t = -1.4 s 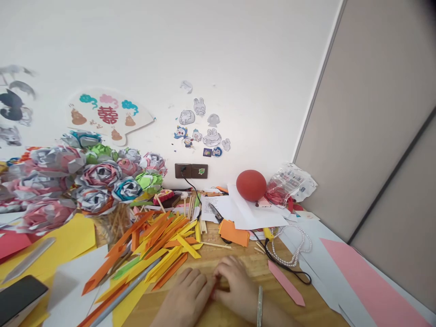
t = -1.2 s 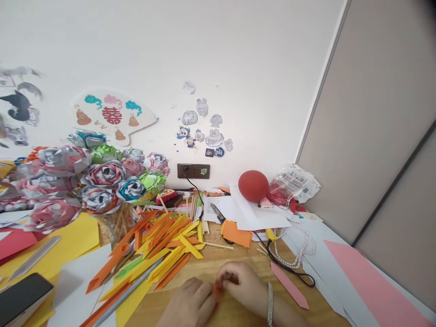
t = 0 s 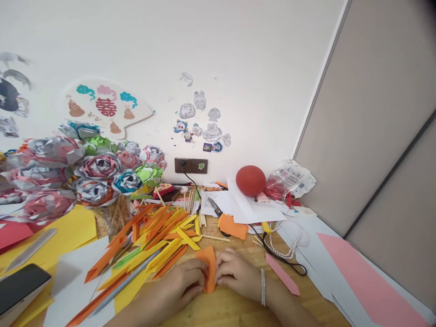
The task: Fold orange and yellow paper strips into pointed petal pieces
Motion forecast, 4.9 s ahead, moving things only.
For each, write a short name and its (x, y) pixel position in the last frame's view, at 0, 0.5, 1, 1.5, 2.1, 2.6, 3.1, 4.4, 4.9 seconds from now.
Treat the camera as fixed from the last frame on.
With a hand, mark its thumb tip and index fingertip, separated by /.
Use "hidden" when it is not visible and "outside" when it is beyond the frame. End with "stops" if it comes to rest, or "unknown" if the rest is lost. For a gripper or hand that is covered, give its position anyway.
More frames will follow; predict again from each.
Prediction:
orange paper strip: (208, 269) (209, 269) (209, 268) (209, 269) (208, 267) (209, 265) (208, 268) (213, 280) (211, 266)
left hand: (203, 284)/(206, 295) (204, 278)/(203, 288) (205, 278)/(205, 286) (207, 277)/(204, 285) (204, 279)/(203, 283) (207, 275)/(202, 277) (205, 276)/(203, 270) (213, 310)/(216, 288) (206, 276)/(207, 281)
right hand: (214, 283)/(212, 286) (211, 279)/(212, 279) (213, 278)/(212, 277) (211, 280)/(213, 278) (208, 283)/(213, 275) (206, 289)/(212, 274) (216, 270)/(214, 265) (222, 266)/(219, 260) (214, 272)/(214, 275)

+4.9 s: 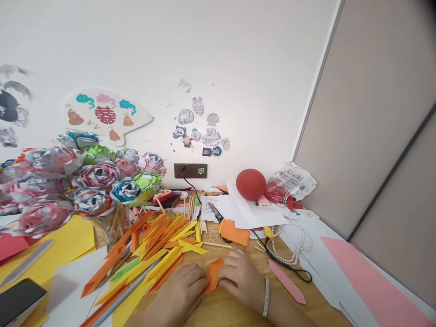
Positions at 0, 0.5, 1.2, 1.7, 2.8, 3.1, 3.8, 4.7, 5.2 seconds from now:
left hand: (208, 286)/(210, 291) (207, 292)/(208, 305) (210, 291)/(205, 295) (211, 288)/(206, 292) (210, 287)/(205, 289) (209, 287)/(204, 290) (202, 274)/(202, 272) (203, 280)/(202, 287) (203, 278)/(200, 289)
right hand: (216, 281)/(216, 285) (217, 293)/(216, 296) (212, 294)/(216, 288) (216, 288)/(219, 287) (216, 286)/(218, 284) (218, 287)/(220, 285) (211, 298)/(217, 275) (223, 293)/(226, 276) (219, 289)/(223, 279)

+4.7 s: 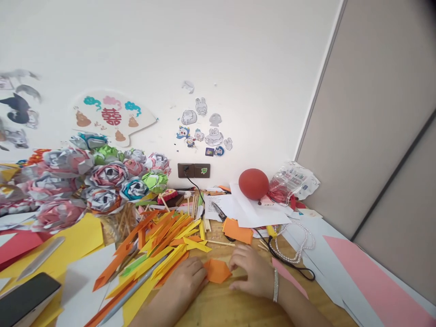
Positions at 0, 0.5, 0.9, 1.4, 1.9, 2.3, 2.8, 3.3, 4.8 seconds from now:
orange paper strip: (217, 271) (216, 269) (215, 265) (216, 267) (217, 267) (213, 271) (222, 279) (219, 272) (215, 270)
left hand: (208, 276)/(207, 283) (207, 274)/(205, 285) (205, 272)/(204, 281) (205, 266)/(206, 269) (204, 268)/(201, 271) (205, 284)/(213, 280) (216, 299)/(219, 292) (201, 277)/(212, 272) (202, 271)/(202, 277)
right hand: (227, 289)/(230, 273) (223, 286)/(226, 275) (224, 275)/(226, 275) (225, 268)/(225, 270) (233, 272)/(226, 280) (228, 290)/(221, 292) (230, 278)/(221, 266) (226, 276)/(220, 264) (221, 269)/(222, 270)

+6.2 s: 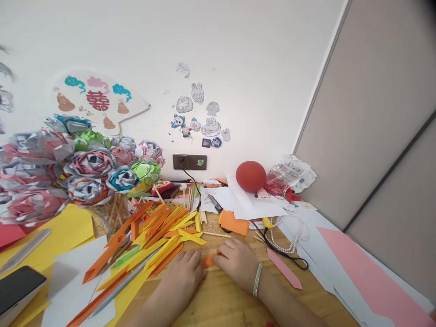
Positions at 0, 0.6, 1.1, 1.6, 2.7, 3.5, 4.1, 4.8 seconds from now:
left hand: (200, 267)/(199, 271) (201, 261)/(199, 271) (197, 258)/(199, 267) (202, 257)/(200, 262) (205, 264)/(198, 277) (202, 271)/(204, 280) (174, 238)/(179, 235) (193, 264)/(203, 252)
right hand: (214, 260)/(214, 260) (212, 263)/(215, 262) (214, 258)/(216, 258) (215, 256)/(218, 253) (215, 262)/(214, 266) (217, 266)/(210, 273) (235, 235)/(231, 240) (237, 235)/(232, 241)

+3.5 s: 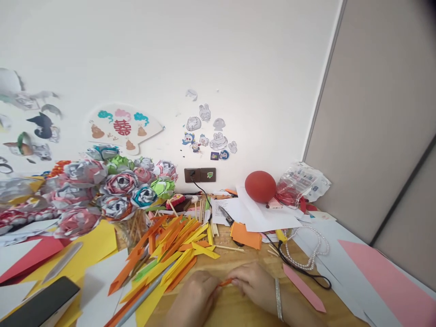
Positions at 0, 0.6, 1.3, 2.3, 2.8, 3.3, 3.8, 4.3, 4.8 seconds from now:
orange paper strip: hidden (244, 233) (244, 233) (245, 237) (224, 275) (228, 270) (227, 271) (225, 276) (226, 281)
left hand: (217, 286)/(219, 296) (189, 251)/(193, 248) (208, 278)/(217, 266) (226, 302)/(233, 296) unknown
right hand: (232, 281)/(225, 289) (248, 248)/(244, 254) (250, 248)/(245, 255) (249, 251)/(242, 257) (237, 280)/(234, 285) (239, 273)/(235, 277) (237, 270)/(235, 275) (233, 272)/(232, 276) (235, 276)/(234, 278)

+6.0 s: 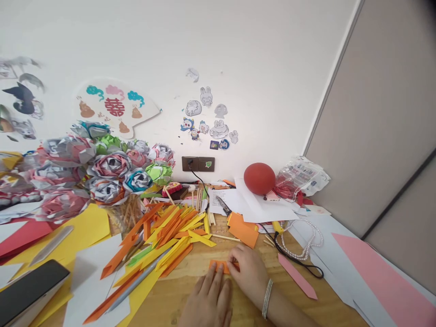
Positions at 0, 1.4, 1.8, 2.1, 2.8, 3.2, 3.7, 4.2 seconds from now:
orange paper strip: (221, 267) (226, 270) (224, 269) (224, 266) (221, 273) (223, 279) (220, 272) (220, 273)
left hand: (230, 305)/(231, 279) (212, 305)/(223, 283) (210, 294)/(219, 279) (212, 284)/(212, 272) (211, 275)/(222, 264) (217, 274)/(221, 278) (221, 277)/(216, 291) (219, 290)/(215, 297)
right hand: (232, 260)/(229, 265) (242, 271)/(244, 264) (240, 271)/(238, 268) (238, 271)/(237, 266) (237, 262)/(231, 265) (234, 275)/(224, 276) (228, 280)/(223, 285) (222, 290)/(225, 287)

